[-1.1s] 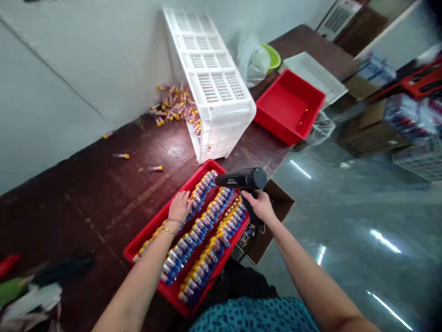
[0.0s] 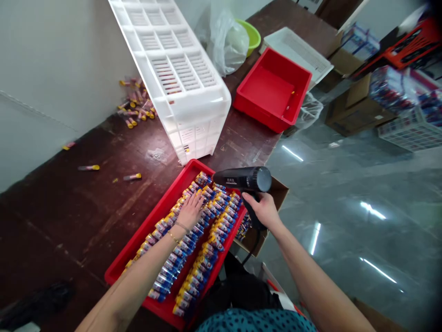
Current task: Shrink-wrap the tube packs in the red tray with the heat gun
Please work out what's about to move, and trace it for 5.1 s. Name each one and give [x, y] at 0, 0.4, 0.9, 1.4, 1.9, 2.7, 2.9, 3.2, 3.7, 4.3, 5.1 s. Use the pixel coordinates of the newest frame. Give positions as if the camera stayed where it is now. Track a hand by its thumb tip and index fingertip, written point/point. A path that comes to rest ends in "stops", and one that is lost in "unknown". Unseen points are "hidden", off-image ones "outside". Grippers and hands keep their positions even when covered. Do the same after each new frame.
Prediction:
black heat gun: [247, 180] [245, 176] [248, 182] [252, 175] [235, 183] [222, 185] [213, 192] [205, 200] [202, 209] [220, 204] [178, 223]
left hand: [202, 208]/[204, 198] [194, 203]/[189, 192] [191, 196]/[194, 191] [193, 196]/[190, 186] [196, 208]/[192, 193] unknown
right hand: [243, 194]/[242, 193] [241, 188]/[241, 188] [246, 195]/[243, 195] [248, 189]/[247, 191] [232, 200]/[231, 199] [217, 200]/[220, 198] [213, 210]/[214, 206] [204, 219]/[208, 216] [203, 228]/[209, 224] [218, 224]/[224, 222] [181, 242]/[191, 241]

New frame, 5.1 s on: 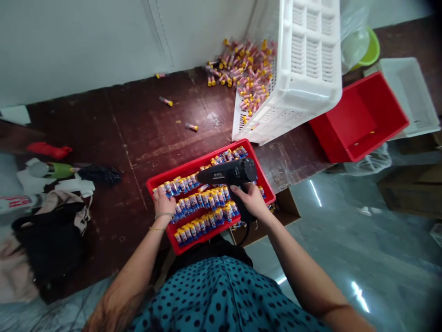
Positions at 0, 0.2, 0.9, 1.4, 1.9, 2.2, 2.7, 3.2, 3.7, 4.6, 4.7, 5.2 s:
black heat gun: [232, 173] [237, 167] [227, 169] [201, 186] [216, 172] [256, 175] [263, 186] [289, 188] [276, 174] [284, 203] [275, 206] [272, 188]
batch of blue tube packs with yellow caps: [207, 195] [207, 193] [206, 196] [208, 197] [206, 199] [207, 194] [205, 193] [208, 193] [209, 191] [214, 189] stops
left hand: [174, 197]/[163, 186] [196, 195]/[192, 182] [167, 199]/[158, 189] [164, 212]/[164, 201] [173, 222]/[176, 214] [216, 200]/[220, 193] [187, 187]/[186, 174] [221, 179]/[222, 175] [195, 188]/[199, 178] [212, 187]/[217, 177] [206, 181]/[208, 171] [192, 207]/[195, 199]
right hand: [231, 187]/[232, 192] [233, 181]/[234, 185] [225, 184]/[227, 188] [202, 201]/[205, 203] [214, 188]/[218, 191] [251, 188]/[251, 191] [263, 201]/[258, 201] [282, 199]/[276, 198] [272, 184]/[267, 188] [283, 216]/[275, 215] [274, 218]/[268, 215] [268, 199]/[262, 196]

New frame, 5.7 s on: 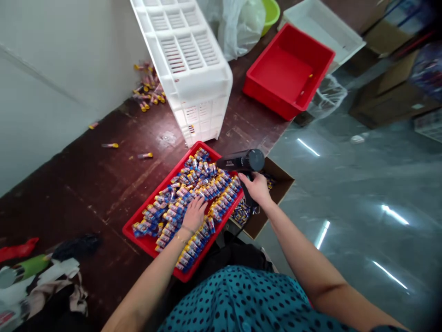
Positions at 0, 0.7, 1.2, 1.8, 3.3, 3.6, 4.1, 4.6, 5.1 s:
black heat gun: [244, 161] [251, 186] [273, 176] [269, 175] [240, 188] [246, 185] [213, 214] [205, 228] [197, 212]
batch of blue tube packs with yellow caps: [189, 206] [203, 203] [200, 200] [204, 200] [183, 219] [180, 215] [172, 229] [162, 243] [162, 243]
left hand: [203, 211]/[209, 204] [183, 190]/[188, 181] [227, 180]/[230, 175] [217, 172]/[218, 164] [195, 203]/[201, 193] [209, 207]/[213, 196] [175, 246]/[166, 231] [139, 247]/[139, 237] [169, 275]/[172, 266]
right hand: [238, 175]/[238, 177] [249, 198]/[248, 202] [268, 187]/[266, 191] [265, 188]/[263, 191] [242, 200]/[241, 199] [242, 201]/[243, 203] [214, 232]/[219, 230] [203, 248]/[209, 245] [194, 233]/[200, 230]

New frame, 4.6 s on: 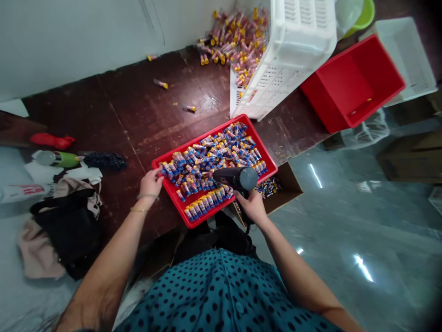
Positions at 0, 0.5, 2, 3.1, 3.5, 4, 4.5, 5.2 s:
black heat gun: [238, 179] [239, 161] [266, 175] [229, 188] [217, 177] [249, 149] [296, 167] [276, 129]
batch of blue tube packs with yellow caps: [212, 168] [212, 168] [222, 165] [212, 169] [212, 169] [212, 167] [223, 169] [236, 162]
left hand: [164, 177]/[164, 169] [181, 210]/[183, 206] [217, 166]/[224, 162] [160, 218]/[161, 211] [169, 226]/[170, 223] [198, 207]/[201, 202] [219, 170]/[224, 164] [234, 181]/[239, 177]
right hand: [234, 192]/[235, 195] [233, 176]/[232, 179] [260, 188]/[257, 187] [226, 202]/[229, 205] [214, 189]/[216, 191] [246, 160]/[243, 161] [283, 177]/[279, 177] [275, 139]/[271, 139]

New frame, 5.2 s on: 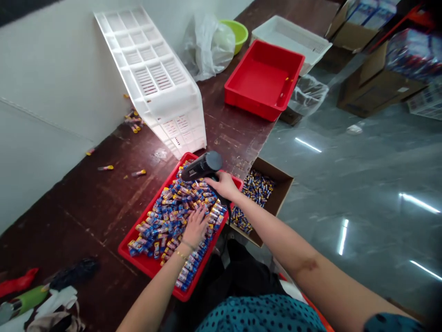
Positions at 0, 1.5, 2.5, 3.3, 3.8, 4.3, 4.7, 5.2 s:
black heat gun: [204, 166] [251, 180] [258, 183] [203, 192] [171, 208] [151, 222] [162, 213] [151, 231]
batch of blue tube packs with yellow caps: [178, 221] [194, 207] [196, 210] [173, 224] [160, 237] [150, 245] [166, 235] [152, 242]
left hand: [205, 224]/[210, 216] [190, 218]/[193, 213] [197, 199]/[202, 196] [160, 222]/[152, 219] [171, 238]/[172, 230] [126, 268]/[131, 259] [153, 230]/[152, 225] [154, 279]/[152, 263]
right hand: [207, 175]/[207, 175] [250, 191]/[249, 192] [256, 194]/[255, 198] [205, 204]/[209, 206] [172, 225]/[180, 222] [153, 237]/[164, 235] [161, 232]/[172, 228] [150, 249]/[162, 248]

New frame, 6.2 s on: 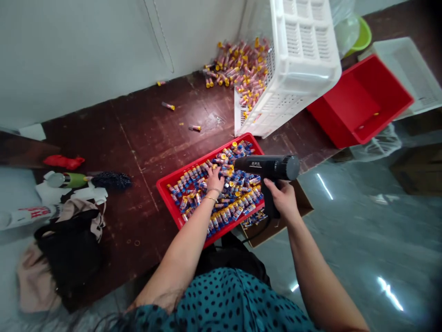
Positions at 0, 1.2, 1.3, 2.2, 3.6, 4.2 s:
black heat gun: [271, 168] [304, 205] [315, 207] [299, 223] [285, 224] [333, 211]
batch of blue tube packs with yellow caps: [218, 189] [238, 189] [242, 187] [242, 185] [228, 192] [249, 191]
left hand: [220, 176]/[218, 167] [215, 200]/[222, 195] [234, 210]/[242, 205] [217, 223]/[225, 215] [203, 242]/[211, 232] [229, 192]/[235, 188]
right hand: [264, 179]/[263, 179] [305, 215]/[298, 219] [310, 218]/[303, 220] [304, 234]/[297, 235] [285, 240]/[282, 241] [327, 222]/[316, 222]

